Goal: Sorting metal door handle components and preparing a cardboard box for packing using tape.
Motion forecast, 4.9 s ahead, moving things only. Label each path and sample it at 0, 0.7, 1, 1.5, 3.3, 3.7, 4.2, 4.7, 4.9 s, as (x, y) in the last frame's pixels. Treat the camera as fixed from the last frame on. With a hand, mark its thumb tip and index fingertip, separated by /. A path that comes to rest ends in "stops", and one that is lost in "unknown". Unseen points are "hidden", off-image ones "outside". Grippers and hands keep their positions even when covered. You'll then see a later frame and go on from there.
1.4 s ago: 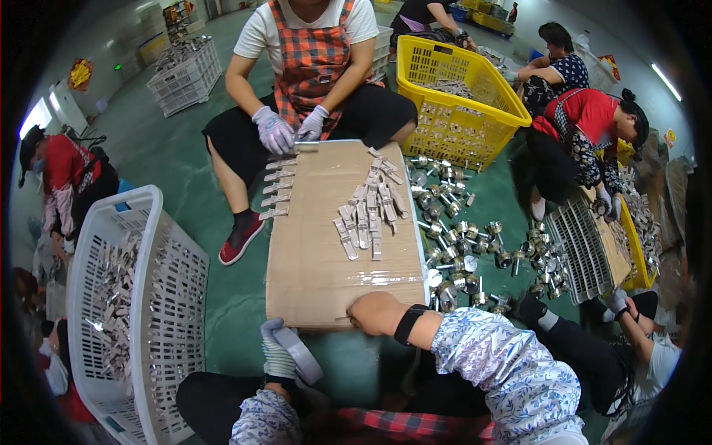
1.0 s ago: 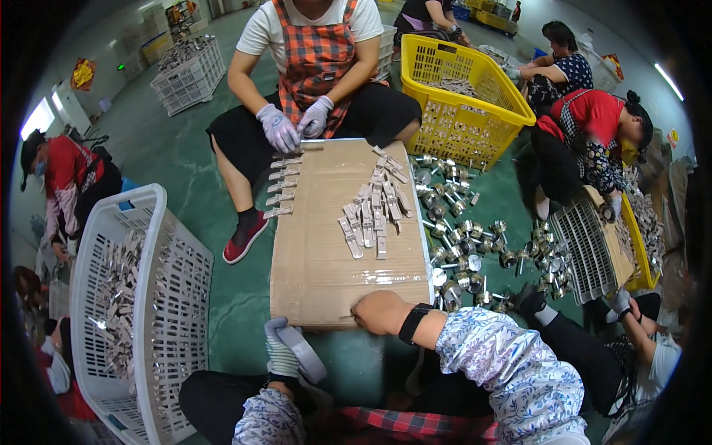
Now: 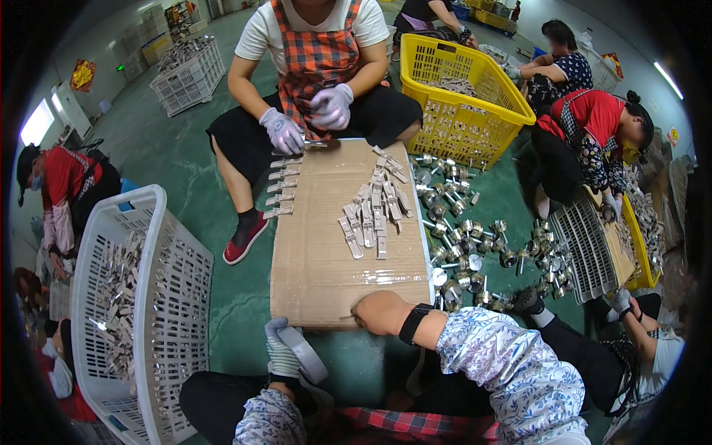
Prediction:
roll of clear tape: (301, 353) (302, 353) (301, 352) (302, 353) (285, 349) (272, 350) (270, 356) (284, 357) (286, 360)
small yellow-handled knife: (352, 315) (352, 315) (351, 314) (352, 315) (337, 310) (332, 297) (333, 289) stops
left hand: (276, 318)/(283, 322) (277, 317)/(283, 322) (280, 319)/(285, 319) (280, 319)/(285, 317) (284, 319)/(288, 318) (287, 330)/(279, 313) (284, 332)/(278, 312) (296, 333)/(284, 312) (297, 332)/(290, 320)
right hand: (367, 317)/(368, 317) (367, 318)/(368, 317) (367, 318)/(368, 317) (368, 317)/(368, 317) (342, 313)/(344, 304) (335, 301)/(338, 293) (337, 293)/(342, 287) stops

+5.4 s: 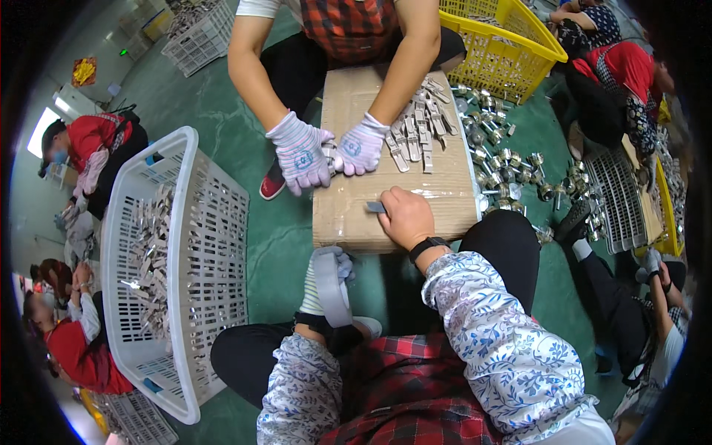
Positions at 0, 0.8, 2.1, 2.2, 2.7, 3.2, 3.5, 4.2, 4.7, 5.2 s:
roll of clear tape: (332, 287) (332, 292) (327, 295) (327, 295) (329, 297) (327, 298) (330, 299) (337, 275) (340, 289) (356, 306)
small yellow-handled knife: (378, 207) (375, 222) (374, 221) (374, 221) (374, 220) (374, 220) (375, 220) (371, 213) (343, 235) (333, 248)
left hand: (333, 252)/(338, 251) (327, 254)/(338, 259) (344, 264)/(343, 264) (344, 265)/(343, 264) (348, 270)/(343, 262) (344, 272)/(340, 264) (345, 272)/(341, 265) (338, 246)/(343, 247) (347, 260)/(342, 253) (349, 268)/(358, 267)

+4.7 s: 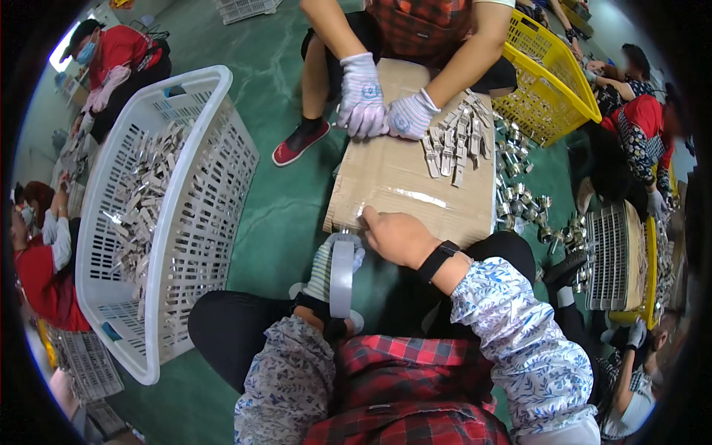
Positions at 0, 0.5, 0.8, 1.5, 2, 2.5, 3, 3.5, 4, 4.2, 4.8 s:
roll of clear tape: (342, 276) (355, 297) (337, 314) (394, 247) (398, 214) (414, 222) (414, 235) (404, 199) (399, 176) (389, 168) (364, 146)
small yellow-handled knife: (363, 222) (347, 232) (366, 221) (427, 163) (431, 137) (459, 127) (461, 134) (479, 149) (467, 160) (462, 164) (446, 162)
left hand: (356, 248)/(352, 240) (357, 257)/(366, 258) (351, 274)/(357, 266) (409, 216)/(414, 197) (424, 198)/(423, 176) (432, 205)/(431, 180) (433, 210)/(438, 182) (425, 169)/(427, 142) (408, 134)/(411, 117) (403, 129)/(403, 109) (389, 110)/(390, 101)
right hand: (371, 231)/(374, 227) (362, 234)/(361, 230) (361, 233)/(367, 227) (412, 171)/(414, 172) (420, 140)/(425, 144) (444, 130)/(448, 134) (449, 136)/(447, 148) (467, 145)/(459, 159) (456, 158)/(450, 170) (453, 158)/(447, 170) (440, 161)/(434, 171)

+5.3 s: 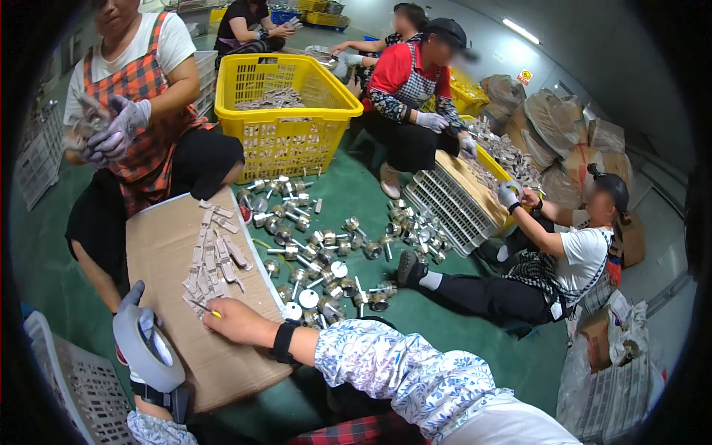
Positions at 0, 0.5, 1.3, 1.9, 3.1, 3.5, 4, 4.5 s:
roll of clear tape: (148, 348) (146, 348) (142, 347) (134, 352) (171, 344) (147, 349) (149, 344) (142, 344)
left hand: (142, 305)/(139, 289) (142, 309)/(136, 290) (140, 308)/(133, 289) (132, 309)/(134, 299) (146, 307)/(153, 294) (142, 311)/(140, 298) stops

